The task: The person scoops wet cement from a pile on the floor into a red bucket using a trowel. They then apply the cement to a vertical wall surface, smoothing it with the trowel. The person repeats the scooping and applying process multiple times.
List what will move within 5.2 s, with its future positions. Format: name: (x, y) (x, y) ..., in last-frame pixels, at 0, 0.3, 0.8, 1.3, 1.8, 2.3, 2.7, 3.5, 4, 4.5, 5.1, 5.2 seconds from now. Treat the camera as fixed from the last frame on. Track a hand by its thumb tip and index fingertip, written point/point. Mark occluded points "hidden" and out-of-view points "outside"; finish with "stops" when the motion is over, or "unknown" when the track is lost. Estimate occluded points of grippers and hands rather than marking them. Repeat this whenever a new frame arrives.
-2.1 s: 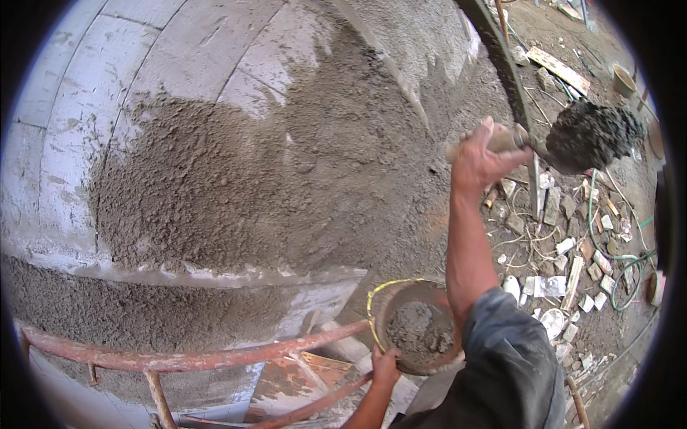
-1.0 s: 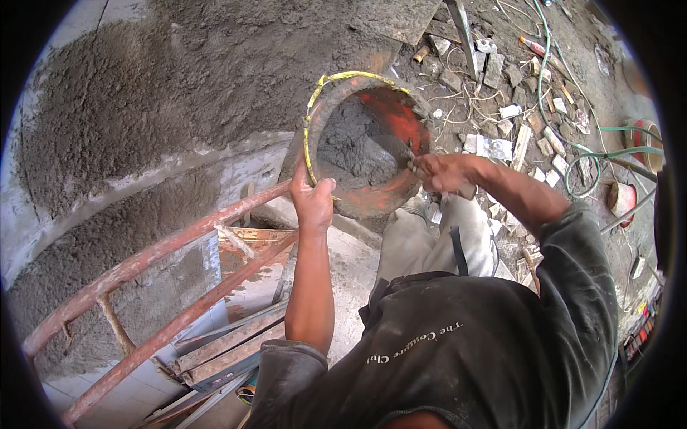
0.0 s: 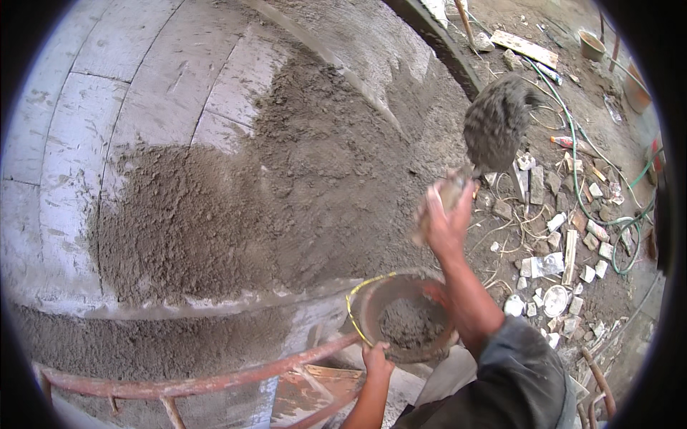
red bucket with yellow handle: (409, 317) (382, 318) (395, 322) (408, 312) (449, 334) (475, 340) (478, 351) (483, 347) (507, 362) (492, 361) (439, 340) (444, 351)
trowel with wooden handle: (483, 145) (380, 74) (353, 108) (408, 290) (436, 302) (479, 298) (493, 298) (481, 311) (520, 280) (492, 393) (483, 260) (493, 213)
left hand: (387, 346)/(372, 330) (382, 348)/(367, 328) (379, 354)/(363, 336) (393, 351)/(380, 332) (417, 374)/(402, 346) (435, 380)/(422, 349) (448, 385)/(432, 358) (451, 384)/(430, 357) (460, 395)/(451, 371) (458, 403)/(432, 370) (430, 375)/(411, 353) (431, 379)/(414, 358)
right hand: (431, 190)/(448, 174) (338, 107)/(351, 99) (333, 150)/(345, 139) (441, 317)/(434, 305) (481, 321)/(474, 307) (518, 326)/(517, 308) (527, 329)/(526, 311) (517, 340)/(512, 321) (561, 316)/(553, 296) (507, 412)/(506, 406) (466, 297)/(471, 283) (445, 268)/(455, 256)

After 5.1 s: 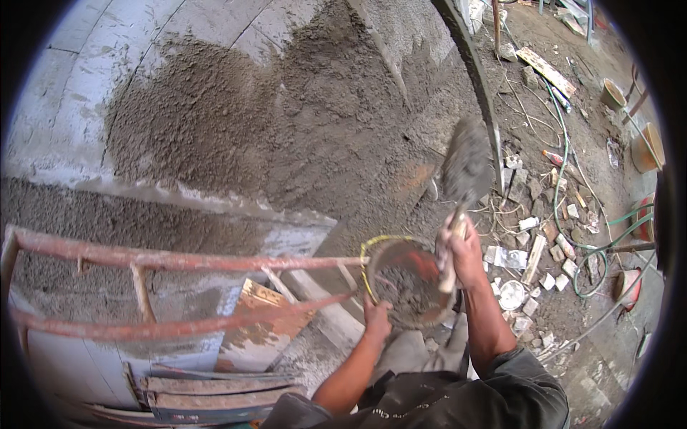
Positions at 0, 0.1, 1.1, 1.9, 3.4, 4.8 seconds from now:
red bucket with yellow handle: (409, 283) (412, 297) (422, 279) (441, 241) (426, 287) (475, 182)
trowel with wooden handle: (465, 182) (477, 145) (441, 263) (447, 278) (450, 277) (485, 196)
left hand: (396, 316)/(381, 292) (396, 322)/(382, 299) (399, 304)/(390, 276) (414, 294)/(388, 258) (407, 317)/(390, 289) (446, 236)/(419, 201)
right hand: (447, 210)/(452, 202) (432, 181)/(441, 175) (467, 294)/(467, 277) (471, 312)/(465, 308) (478, 307)/(475, 296) (521, 210)/(504, 187)

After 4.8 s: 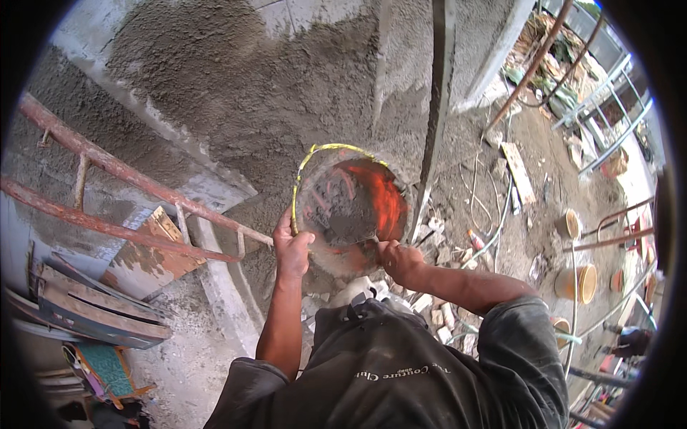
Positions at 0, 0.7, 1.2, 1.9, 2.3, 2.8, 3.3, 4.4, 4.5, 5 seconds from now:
red bucket with yellow handle: (353, 212) (322, 170) (292, 209) (303, 340) (329, 370) (339, 353) (326, 335) (346, 352) (345, 353) (299, 292)
trowel with wooden handle: (363, 227) (335, 200) (311, 220) (292, 244) (239, 42) (273, 114) (304, 67) (272, 246) (240, 177) (291, 234)
left hand: (309, 238)/(303, 203) (306, 220)/(288, 183) (304, 246)/(273, 243) (330, 368)/(315, 384) (353, 395)/(345, 414) (360, 381)/(346, 399) (343, 365)/(334, 379) (372, 375)/(360, 392) (372, 374)/(359, 390) (319, 318)/(294, 326)
right hand: (387, 254)/(383, 230) (365, 214)/(350, 205) (346, 215)/(330, 210) (329, 200)/(317, 209) (273, 59)/(268, 61) (297, 107)/(295, 102) (331, 58)/(330, 51) (280, 203)/(272, 203) (269, 158)/(266, 156) (331, 202)/(320, 198)

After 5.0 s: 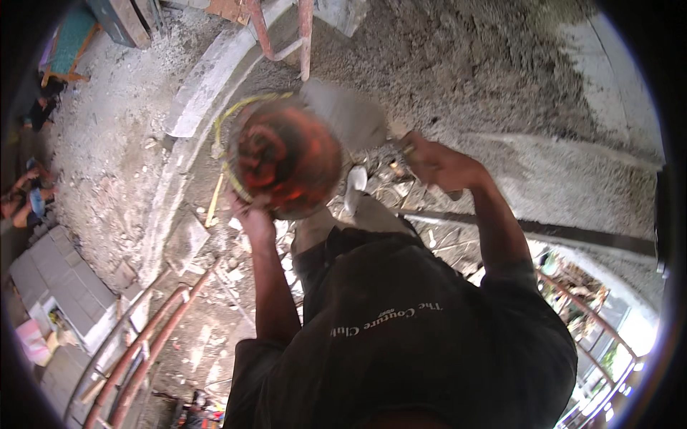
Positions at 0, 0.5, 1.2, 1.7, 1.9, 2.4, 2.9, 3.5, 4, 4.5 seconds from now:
red bucket with yellow handle: (286, 158) (357, 96) (412, 104) (405, 98) (403, 94) (421, 100) (444, 108) (325, 85) (213, 214) (214, 197)
trowel with wooden handle: (356, 120) (347, 132) (372, 107) (433, 94) (380, 110) (392, 121) (402, 102) (339, 90) (270, 134) (531, 63)
left hand: (268, 198)/(242, 175) (294, 130)/(281, 82) (329, 104)/(338, 58) (324, 99)/(330, 50) (321, 97)/(327, 48) (330, 103)/(339, 51) (326, 103)/(348, 53) (281, 121)/(258, 89) (197, 245)/(186, 247) (190, 229)/(179, 230)
right hand: (420, 159)/(416, 139) (373, 175)/(371, 144) (379, 172)/(393, 138) (389, 167)/(412, 141) (378, 171)/(398, 145) (389, 176)/(408, 148) (418, 156)/(417, 145) (362, 155)/(369, 130) (359, 128)/(343, 116) (507, 127)/(518, 114)

